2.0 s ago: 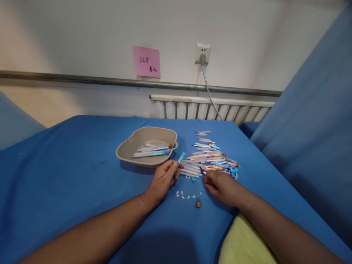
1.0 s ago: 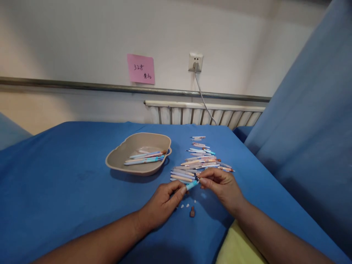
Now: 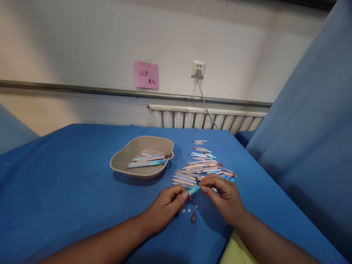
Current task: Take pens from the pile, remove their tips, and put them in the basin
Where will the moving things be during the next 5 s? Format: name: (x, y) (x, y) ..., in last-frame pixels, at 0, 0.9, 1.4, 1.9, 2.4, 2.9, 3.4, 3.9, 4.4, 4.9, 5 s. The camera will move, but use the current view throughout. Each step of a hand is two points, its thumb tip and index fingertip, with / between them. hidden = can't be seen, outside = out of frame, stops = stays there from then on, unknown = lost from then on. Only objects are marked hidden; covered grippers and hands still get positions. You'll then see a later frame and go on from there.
brown pen topper: (194, 218) (194, 218) (194, 218) (194, 218) (194, 218) (194, 218) (194, 220) (199, 182) (202, 183) stops
left hand: (190, 194)/(189, 204) (190, 193)/(187, 203) (189, 196)/(188, 205) (190, 198)/(189, 207) (192, 201)/(192, 209) (189, 194)/(188, 202) (189, 191)/(188, 198) (188, 192)/(187, 199) (189, 193)/(188, 202) stops
right hand: (203, 188)/(199, 189) (204, 186)/(200, 188) (207, 190)/(205, 194) (201, 190)/(203, 193) (201, 191)/(203, 194) (197, 191)/(203, 197) (194, 227)/(195, 220) (200, 188)/(197, 187) (205, 180)/(205, 185) stops

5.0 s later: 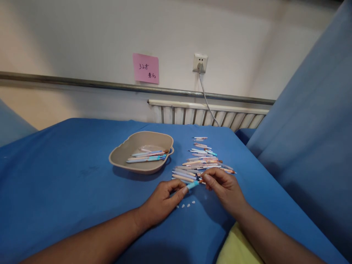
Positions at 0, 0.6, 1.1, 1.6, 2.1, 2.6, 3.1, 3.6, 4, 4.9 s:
right hand: (204, 177)/(203, 181) (201, 182)/(203, 184) (200, 181)/(207, 190) (202, 182)/(199, 182) (204, 182)/(200, 178) (206, 179)/(202, 183) (203, 180)/(205, 190) (201, 182)/(205, 187) (205, 181)/(200, 178) (203, 182)/(202, 188)

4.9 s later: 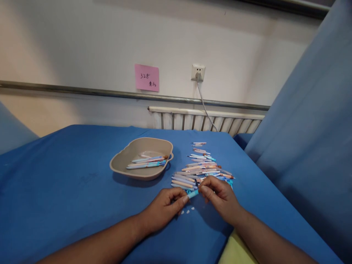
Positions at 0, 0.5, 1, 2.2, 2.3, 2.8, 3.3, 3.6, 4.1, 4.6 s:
pen with turquoise end: (189, 196) (189, 194) (189, 195) (180, 187) (166, 172) (145, 170) (149, 172) (148, 169) (144, 168) (144, 168)
brown pen topper: (201, 189) (201, 188) (201, 189) (196, 180) (182, 165) (161, 168) (160, 170) (161, 167) stops
left hand: (190, 198)/(185, 209) (190, 197)/(185, 208) (190, 198)/(185, 209) (178, 191)/(183, 194) (167, 176)/(172, 177) (139, 175)/(142, 174) (143, 176)/(146, 176) (151, 166)/(151, 167) (174, 215)/(175, 213) (180, 195)/(185, 193)
right hand: (202, 188)/(201, 194) (204, 187)/(200, 185) (203, 186)/(202, 192) (205, 190)/(197, 189) (203, 190)/(196, 189) (198, 192)/(193, 192) (197, 193)/(193, 197) (205, 178)/(202, 186) (201, 185)/(202, 190) (202, 191)/(200, 194)

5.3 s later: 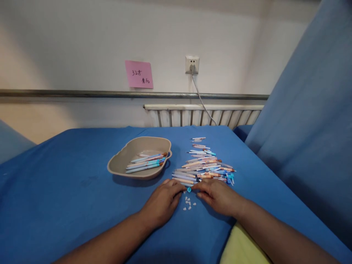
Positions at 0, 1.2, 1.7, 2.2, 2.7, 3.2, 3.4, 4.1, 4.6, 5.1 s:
pale blue pen barrel: hidden hidden hidden hidden (187, 183) (179, 182) (179, 177) (177, 183) stops
white ink refill: hidden hidden (210, 184) (210, 184) (208, 187) (200, 173) (197, 171) (207, 174) (205, 172) (211, 170)
left hand: (182, 194)/(190, 193) (179, 190)/(187, 185) (180, 191)/(186, 188) (183, 194)/(184, 194) (182, 195)/(182, 195) (178, 184)/(179, 183) (179, 181)/(182, 179) (181, 183)/(182, 181) (174, 184)/(179, 181) (181, 185)/(185, 184)
right hand: (200, 196)/(192, 191) (204, 178)/(204, 185) (218, 165)/(217, 171) (215, 190)/(213, 188) (219, 189)/(218, 191) (210, 181)/(209, 181) (207, 180)/(201, 172) (209, 174)/(204, 176) (215, 163)/(211, 172) (217, 160)/(214, 169)

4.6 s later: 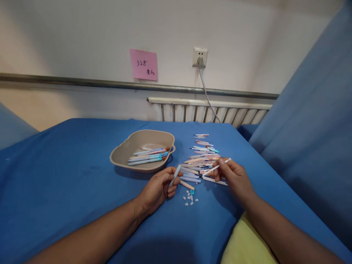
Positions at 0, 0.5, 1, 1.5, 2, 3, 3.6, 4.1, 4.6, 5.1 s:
pale blue pen barrel: (175, 177) (177, 178) (185, 187) (185, 188) (187, 192) (190, 198) (179, 178) (167, 176) stops
white ink refill: (217, 167) (222, 165) (218, 172) (216, 173) (209, 179) (200, 194) (189, 172) (175, 163) (174, 163) (180, 161)
left hand: (177, 178)/(181, 176) (184, 180)/(188, 180) (190, 190)/(197, 190) (191, 191)/(195, 197) (192, 196)/(196, 203) (195, 198)/(200, 206) (183, 176)/(185, 185) (173, 167)/(175, 173) stops
right hand: (220, 160)/(215, 168) (222, 157)/(218, 166) (216, 168)/(215, 173) (214, 171)/(213, 177) (208, 180)/(210, 184) (199, 190)/(204, 195) (214, 166)/(216, 171) (208, 183)/(200, 184) (205, 189)/(191, 186) (228, 168)/(222, 170)

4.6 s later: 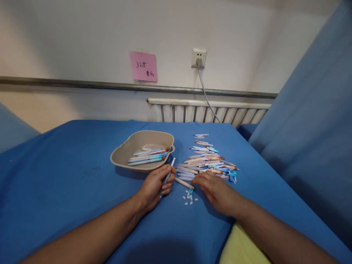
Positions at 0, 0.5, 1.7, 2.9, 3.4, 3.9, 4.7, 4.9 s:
pale blue pen barrel: (167, 177) (168, 178) (175, 173) (188, 192) stops
white ink refill: (173, 163) (175, 162) (180, 167) (192, 189) stops
peach printed pen sleeve: hidden hidden (205, 177) (202, 182) (202, 183) (205, 194) (207, 202) (204, 194)
left hand: (173, 167)/(174, 173) (175, 167)/(176, 173) (180, 171)/(181, 179) (191, 194)/(190, 204) stops
right hand: (204, 188)/(191, 185) (227, 167)/(221, 169) (210, 178)/(210, 179) (204, 179)/(202, 184) (206, 179)/(204, 184) (202, 187)/(203, 190) (203, 195)/(205, 200) (201, 185)/(208, 193)

